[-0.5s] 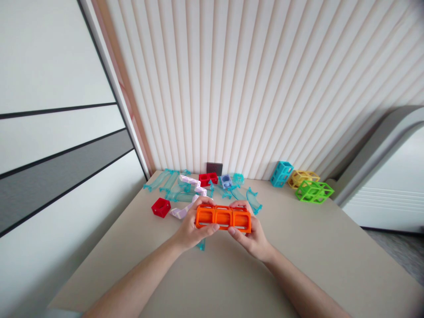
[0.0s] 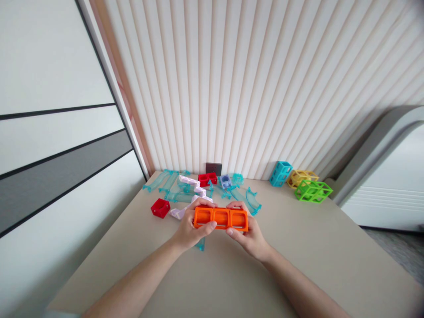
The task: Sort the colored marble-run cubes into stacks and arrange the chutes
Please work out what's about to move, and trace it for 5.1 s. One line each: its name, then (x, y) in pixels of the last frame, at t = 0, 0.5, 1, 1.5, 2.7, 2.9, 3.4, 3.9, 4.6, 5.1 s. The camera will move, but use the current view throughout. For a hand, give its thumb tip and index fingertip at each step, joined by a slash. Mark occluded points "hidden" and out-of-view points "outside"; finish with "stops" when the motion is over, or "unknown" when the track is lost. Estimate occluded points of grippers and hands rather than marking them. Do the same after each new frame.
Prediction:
orange cube stack: (221, 218) (220, 218) (208, 203) (216, 210) (289, 186) stops
red cube: (203, 179) (203, 179) (203, 179) (203, 179) (203, 179) (203, 179) (203, 179) (203, 179) (207, 168) (211, 168)
red cube: (212, 178) (212, 178) (212, 178) (212, 178) (212, 178) (212, 178) (212, 178) (213, 174) (214, 170) (218, 166)
left hand: (215, 222)/(213, 209) (214, 221)/(213, 209) (199, 196)/(194, 187) (216, 217)/(211, 205) (216, 218)/(220, 211) (213, 215)/(221, 210) (197, 199)/(200, 196) (201, 205)/(205, 205) stops
right hand: (229, 229)/(226, 221) (227, 229)/(225, 225) (230, 216)/(225, 216) (225, 223)/(220, 205) (282, 194)/(292, 189) (282, 194)/(302, 187) (249, 196)/(244, 188) (201, 179)/(201, 173) (213, 174)/(212, 166) (216, 173)/(217, 164)

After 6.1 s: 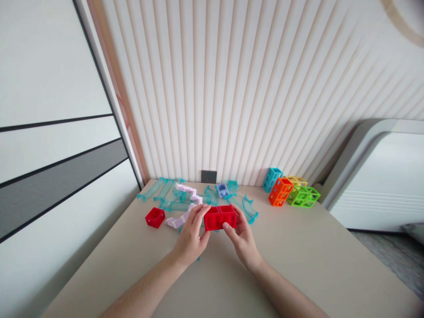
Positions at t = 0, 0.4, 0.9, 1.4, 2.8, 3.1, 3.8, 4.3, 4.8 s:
red cube: (212, 219) (202, 224) (200, 226) (210, 237) (203, 237) (203, 237) (206, 243) (219, 224) (216, 228)
red cube: (228, 216) (218, 229) (227, 225) (226, 219) (217, 225) (216, 224) (220, 228) (233, 213) (228, 216)
left hand: (205, 224)/(210, 206) (197, 224)/(206, 212) (200, 223)/(206, 209) (210, 229)/(214, 209) (210, 227)/(214, 216) (210, 226)/(214, 217) (213, 232)/(214, 218) (194, 220)/(201, 205) (163, 212)/(165, 205)
right hand: (226, 222)/(230, 205) (218, 234)/(218, 221) (232, 221)/(229, 221) (227, 222)/(228, 218) (220, 233)/(219, 214) (219, 234)/(221, 209) (218, 240)/(214, 219) (232, 220)/(226, 212) (228, 222)/(223, 215)

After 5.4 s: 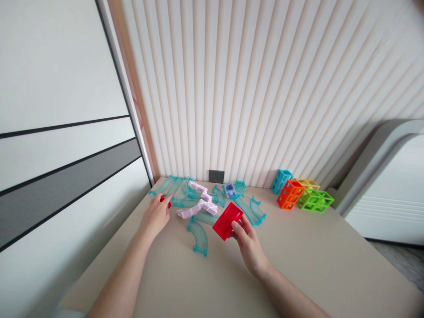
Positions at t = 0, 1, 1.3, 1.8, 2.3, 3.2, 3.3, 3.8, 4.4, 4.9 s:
red cube: (222, 227) (234, 220) (236, 219) (236, 217) (230, 224) (222, 215) stops
red cube: (234, 215) (249, 211) (251, 211) (249, 207) (237, 208) (227, 200) (223, 198) stops
red cube: (166, 201) (213, 218) (212, 218) (223, 245) (224, 240) (218, 231) (220, 230) (219, 231) (221, 231) (223, 229)
left hand: (165, 207)/(172, 195) (208, 217)/(212, 210) (207, 216)/(210, 209) (226, 241)/(221, 213) (224, 234)/(227, 222) (216, 221)/(215, 213) (216, 222)/(215, 213) (218, 222)/(215, 208) (217, 222)/(217, 211) (214, 218)/(218, 210)
right hand: (234, 221)/(229, 214) (246, 218)/(243, 210) (249, 217)/(245, 210) (248, 214)/(243, 208) (240, 216)/(232, 210) (225, 225)/(221, 215) (225, 225)/(221, 215) (224, 226)/(221, 216) (226, 226)/(222, 217) (230, 222)/(223, 218)

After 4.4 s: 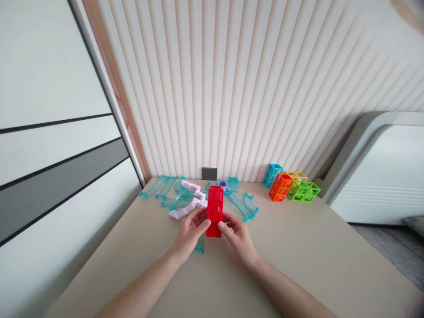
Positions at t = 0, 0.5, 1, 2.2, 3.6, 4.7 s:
red cube: (215, 213) (216, 211) (215, 213) (215, 231) (212, 220) (291, 204)
red cube: (216, 195) (218, 193) (215, 195) (212, 248) (216, 233) (286, 211)
red cube: (214, 229) (216, 227) (215, 231) (218, 210) (208, 207) (296, 195)
left hand: (210, 219)/(209, 209) (207, 216)/(211, 208) (206, 215)/(208, 212) (211, 224)/(214, 212) (209, 220)/(204, 208) (210, 227)/(213, 230)
right hand: (219, 223)/(215, 214) (223, 218)/(216, 215) (222, 222)/(213, 219) (225, 219)/(218, 218) (208, 240)/(217, 210) (284, 207)/(301, 200)

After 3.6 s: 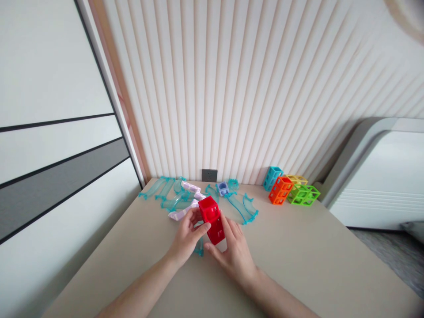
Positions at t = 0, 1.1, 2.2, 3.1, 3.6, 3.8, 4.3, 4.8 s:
red cube: (213, 222) (291, 207) stops
red cube: (217, 235) (286, 214) stops
red cube: (209, 208) (296, 198) stops
left hand: (209, 221)/(205, 209) (210, 229)/(213, 232) (187, 211)/(193, 206) (209, 238)/(219, 233) (210, 240)/(213, 243) (211, 244)/(215, 244) (202, 227)/(207, 221) (204, 229)/(209, 225)
right hand: (208, 242)/(218, 211) (284, 210)/(301, 204) (224, 227)/(217, 224) (219, 232)/(214, 225) (227, 220)/(221, 215) (235, 213)/(230, 208) (239, 215)/(235, 206) (219, 232)/(214, 223)

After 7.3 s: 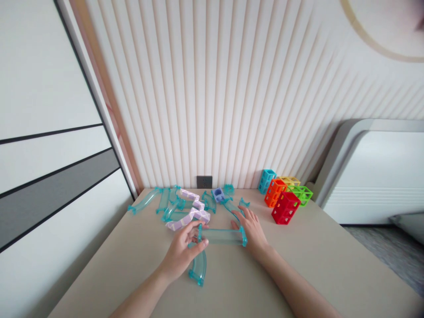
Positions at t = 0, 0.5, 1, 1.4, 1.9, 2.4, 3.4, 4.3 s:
straight teal chute: (222, 236) (222, 235) (212, 221) (215, 234) (221, 239) (220, 237) hidden (223, 239)
purple and white snake puzzle: (196, 209) (196, 209) (196, 209) (196, 209) (196, 210) (189, 200) (130, 256) (139, 244)
straight teal chute: (179, 215) (179, 215) (179, 215) (179, 215) (179, 215) (179, 215) (170, 220) (171, 212)
left hand: (206, 239)/(205, 225) (207, 238)/(205, 223) (199, 229)/(197, 216) (203, 245)/(204, 224) (187, 222)/(192, 211) (180, 214)/(179, 205) (107, 290)/(114, 273) (157, 279)/(164, 256)
right hand: (236, 220)/(232, 213) (235, 218)/(229, 212) (227, 230)/(224, 214) (223, 243)/(218, 226) (231, 244)/(226, 236) (227, 244)/(226, 236) (178, 223)/(178, 216) (182, 218)/(182, 212)

